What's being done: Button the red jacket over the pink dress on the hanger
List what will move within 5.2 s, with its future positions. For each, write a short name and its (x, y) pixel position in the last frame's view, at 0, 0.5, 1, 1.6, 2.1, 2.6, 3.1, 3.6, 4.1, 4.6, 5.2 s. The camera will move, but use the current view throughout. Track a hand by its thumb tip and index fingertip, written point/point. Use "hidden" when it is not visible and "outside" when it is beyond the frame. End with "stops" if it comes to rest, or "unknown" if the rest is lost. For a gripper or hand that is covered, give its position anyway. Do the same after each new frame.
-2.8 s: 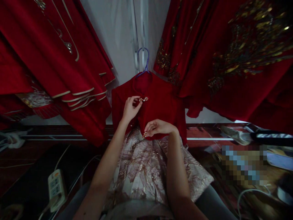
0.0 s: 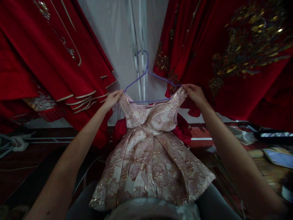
red jacket with jeweled buttons: (179, 128) (179, 128) (179, 128) (179, 128) (179, 128) (179, 128) (179, 128) (180, 130) (113, 117) (128, 112) (136, 98)
left hand: (120, 90)/(123, 94) (124, 107)/(121, 113) (153, 110)/(152, 111) (153, 114)/(151, 115) (129, 94)/(131, 97) (112, 98)/(114, 103) (116, 89)/(120, 95) (124, 121)/(123, 120) (116, 97)/(116, 100) (138, 79)/(137, 80) (131, 103)/(128, 84)
right hand: (184, 85)/(182, 86) (178, 110)/(177, 111) (179, 98)/(178, 98) (190, 90)/(187, 90) (172, 81)/(173, 84) (172, 81)/(173, 84) (172, 82)/(172, 85) (171, 83)/(172, 85) (173, 81)/(174, 85) (172, 83)/(173, 86) (153, 100)/(155, 99)

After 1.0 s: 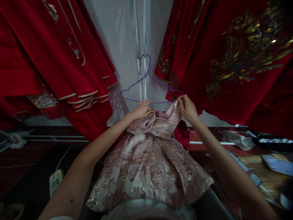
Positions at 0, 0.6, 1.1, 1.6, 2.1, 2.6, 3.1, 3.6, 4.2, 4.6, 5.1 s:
red jacket with jeweled buttons: (182, 133) (182, 133) (182, 133) (182, 133) (182, 133) (179, 132) (114, 117) (128, 112) (137, 99) (143, 98) (147, 94)
left hand: (153, 111)/(152, 112) (153, 116)/(150, 117) (130, 95)/(131, 98) (113, 98)/(114, 104) (117, 90)/(121, 96) (124, 121)/(123, 121) (117, 98)/(117, 100) (139, 81)/(139, 82) (131, 104)/(129, 85) (131, 98)/(126, 85) (125, 99)/(126, 91)
right hand: (179, 101)/(178, 101) (190, 93)/(187, 93) (173, 85)/(173, 87) (172, 84)/(173, 87) (172, 85)/(173, 88) (172, 86)/(173, 88) (173, 84)/(174, 88) (173, 86)/(173, 89) (153, 102)/(155, 101) (153, 94)/(155, 89) (185, 84)/(182, 78)

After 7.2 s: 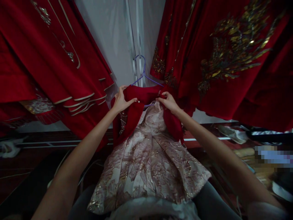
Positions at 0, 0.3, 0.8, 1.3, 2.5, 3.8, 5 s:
red jacket with jeweled buttons: (146, 98) (145, 97) (147, 95) (144, 98) (145, 108) stops
left hand: (137, 100)/(128, 87) (139, 92)/(127, 84) (130, 97)/(128, 87) (134, 102)/(132, 99) (143, 107)/(145, 104) (147, 105)/(148, 105) (135, 119)/(135, 117)
right hand: (156, 100)/(161, 97) (151, 106)/(154, 106) (162, 98)/(161, 95) (152, 101)/(154, 101) (147, 102)/(147, 100) (147, 102)/(145, 98) (138, 121)/(141, 117)

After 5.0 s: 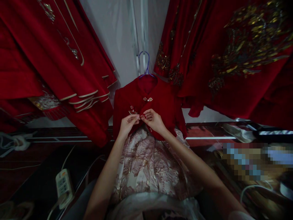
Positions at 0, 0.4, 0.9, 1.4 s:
left hand: (138, 116)/(138, 115) (134, 113)/(132, 110) (135, 111)/(134, 109) (133, 114)/(133, 112)
right hand: (142, 118)/(144, 114) (139, 113)/(140, 110) (137, 109)/(139, 108) (140, 112)/(138, 110)

